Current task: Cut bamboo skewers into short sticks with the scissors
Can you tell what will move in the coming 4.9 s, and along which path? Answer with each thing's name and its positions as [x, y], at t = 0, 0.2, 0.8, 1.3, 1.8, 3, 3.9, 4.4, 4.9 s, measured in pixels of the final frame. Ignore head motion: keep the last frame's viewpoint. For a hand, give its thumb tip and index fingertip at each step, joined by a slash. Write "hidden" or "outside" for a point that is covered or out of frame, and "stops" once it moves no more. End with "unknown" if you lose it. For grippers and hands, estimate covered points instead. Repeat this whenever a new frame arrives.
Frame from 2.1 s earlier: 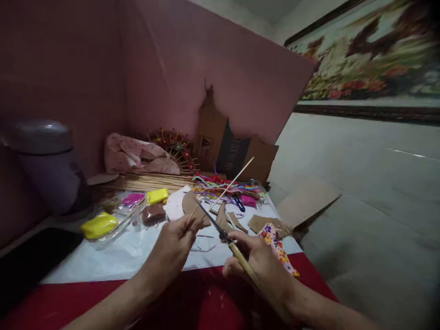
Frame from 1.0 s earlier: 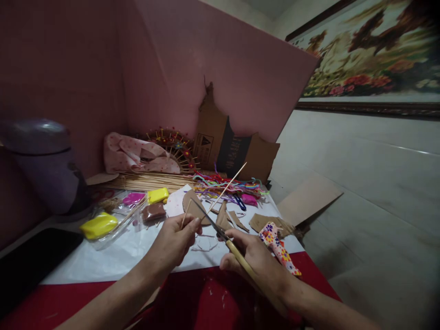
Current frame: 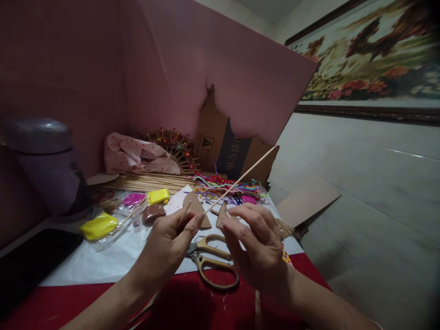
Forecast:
long bamboo skewer: [234, 186] [248, 193] [244, 209] [252, 227] [250, 231] [205, 223] [206, 223] [204, 219] [201, 223]
short bamboo sticks: [184, 214] [195, 224] [199, 237] [199, 229] [203, 226] [196, 241] [199, 236] [207, 237] [205, 246]
left hand: [203, 218]/[199, 235] [203, 226]/[196, 240] [201, 230]/[196, 237] [200, 227]/[191, 237] [209, 225]/[199, 244] [199, 213]/[209, 250] [186, 206]/[207, 214] [192, 211]/[208, 220] [195, 206]/[212, 222]
right hand: [228, 230]/[222, 224] [219, 221]/[212, 209] [219, 222]/[214, 217] [211, 222]/[211, 226] [225, 212]/[226, 218] [204, 220]/[206, 230] [203, 228]/[202, 233] [200, 228]/[201, 239] [198, 237]/[200, 250]

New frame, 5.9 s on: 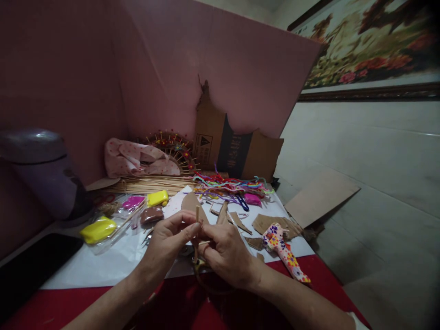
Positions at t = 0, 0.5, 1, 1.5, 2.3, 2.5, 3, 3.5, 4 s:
long bamboo skewer: [197, 234] [196, 234] [197, 232] [197, 231] [191, 239] [191, 239] [193, 229] [191, 227] [187, 227]
short bamboo sticks: [197, 240] [194, 226] [191, 219] [175, 216] [171, 216] [168, 214] [172, 216] [163, 217] [150, 211]
left hand: [201, 225]/[203, 228] [199, 221]/[198, 227] [196, 217]/[193, 229] [194, 214]/[187, 228] [189, 210]/[186, 223] [186, 207]/[185, 219] [190, 210]/[189, 223] [187, 209]/[184, 218] [173, 201]/[175, 211]
right hand: [204, 243]/[201, 250] [204, 240]/[206, 251] [204, 238]/[204, 250] [202, 239]/[202, 249] [197, 247]/[198, 257] [196, 247]/[199, 257] [200, 236]/[198, 247] stops

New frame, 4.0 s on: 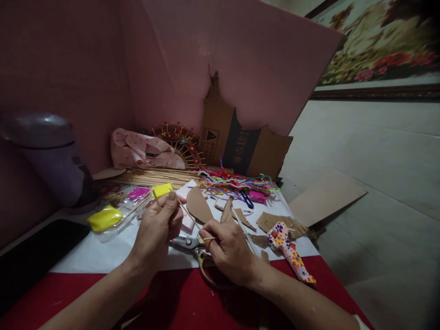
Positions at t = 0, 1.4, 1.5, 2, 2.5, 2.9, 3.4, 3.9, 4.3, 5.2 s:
long bamboo skewer: [194, 220] [225, 185] [229, 185] [246, 177] [246, 177] [246, 178] [235, 183] [223, 192] [221, 201] [217, 205]
short bamboo sticks: [157, 202] [209, 228] [209, 227] [208, 226] hidden hidden hidden hidden hidden hidden
left hand: [181, 193]/[183, 203] [219, 233]/[216, 251] [218, 231]/[216, 251] [218, 231]/[218, 244] [216, 227]/[212, 244] [218, 233]/[204, 254] [205, 214]/[204, 229] [218, 243]/[213, 253] [220, 255]/[220, 259] [223, 253]/[219, 255]
right hand: [205, 232]/[204, 242] [227, 208]/[222, 214] [230, 206]/[225, 210] [244, 193]/[237, 198] [245, 192]/[239, 198] [245, 193]/[238, 199] [236, 197]/[231, 204] [225, 206]/[221, 213] [223, 209]/[220, 217] [219, 213]/[215, 221]

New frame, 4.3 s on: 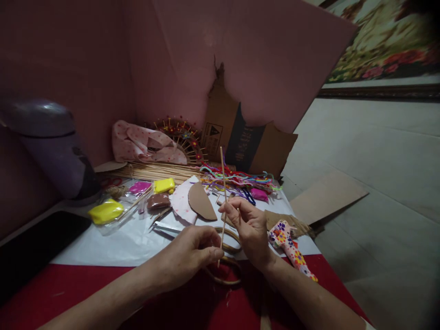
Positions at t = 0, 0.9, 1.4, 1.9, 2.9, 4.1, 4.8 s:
long bamboo skewer: [225, 197] [221, 201] [217, 205] [206, 215] [209, 222] [233, 221] [238, 229]
short bamboo sticks: hidden hidden hidden hidden [192, 195] [182, 177] [132, 203]
left hand: [223, 251]/[222, 255] [226, 249]/[222, 251] [223, 259]/[221, 270] [227, 288]/[222, 297] [209, 205]/[206, 214] [184, 185]/[177, 195] [135, 201]/[131, 208]
right hand: [227, 205]/[223, 213] [223, 209]/[218, 217] [219, 212]/[216, 221] [212, 222]/[210, 231] [211, 223]/[211, 232] [232, 204]/[229, 203] [239, 209]/[231, 211]

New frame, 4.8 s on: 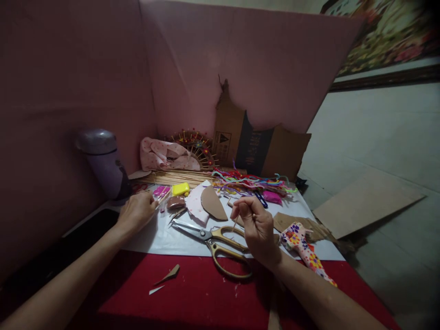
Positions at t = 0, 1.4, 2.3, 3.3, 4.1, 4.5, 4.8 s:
long bamboo skewer: [241, 223] [237, 194] [232, 217] [232, 226] [251, 212] [246, 199] [241, 200]
left hand: [158, 201]/[155, 207] [233, 207]/[232, 223] [224, 209]/[223, 222] [225, 213]/[227, 221] [220, 210]/[224, 216] [229, 208]/[223, 221] [220, 199]/[229, 217]
right hand: [241, 205]/[235, 207] [230, 201]/[228, 204] [226, 203]/[227, 215] [224, 204]/[228, 218] [230, 207]/[233, 220] [226, 206]/[224, 208] [238, 192]/[241, 201]

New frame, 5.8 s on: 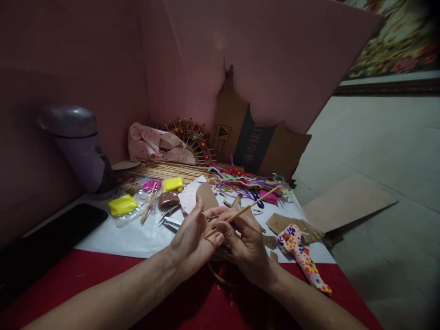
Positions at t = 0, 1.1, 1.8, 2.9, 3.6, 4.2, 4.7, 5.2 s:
gold-handled scissors: [216, 258] [216, 258] [216, 258] [216, 258] [211, 247] [239, 247] [270, 242] [255, 236]
long bamboo skewer: [241, 212] [243, 198] [240, 200] [217, 224] [200, 206] [195, 209] [201, 209] [221, 210]
left hand: [200, 197]/[224, 208] [225, 216]/[230, 229] [229, 225]/[234, 231] [223, 207]/[225, 217] [211, 193]/[206, 203] [205, 192]/[203, 200] [213, 198]/[210, 213] [223, 209]/[220, 226]
right hand: [221, 223]/[216, 227] [230, 200]/[233, 212] [229, 200]/[235, 214] [208, 235]/[218, 248] [231, 251]/[225, 248] [261, 264]/[239, 230] [264, 258]/[262, 245] [255, 258]/[249, 239]

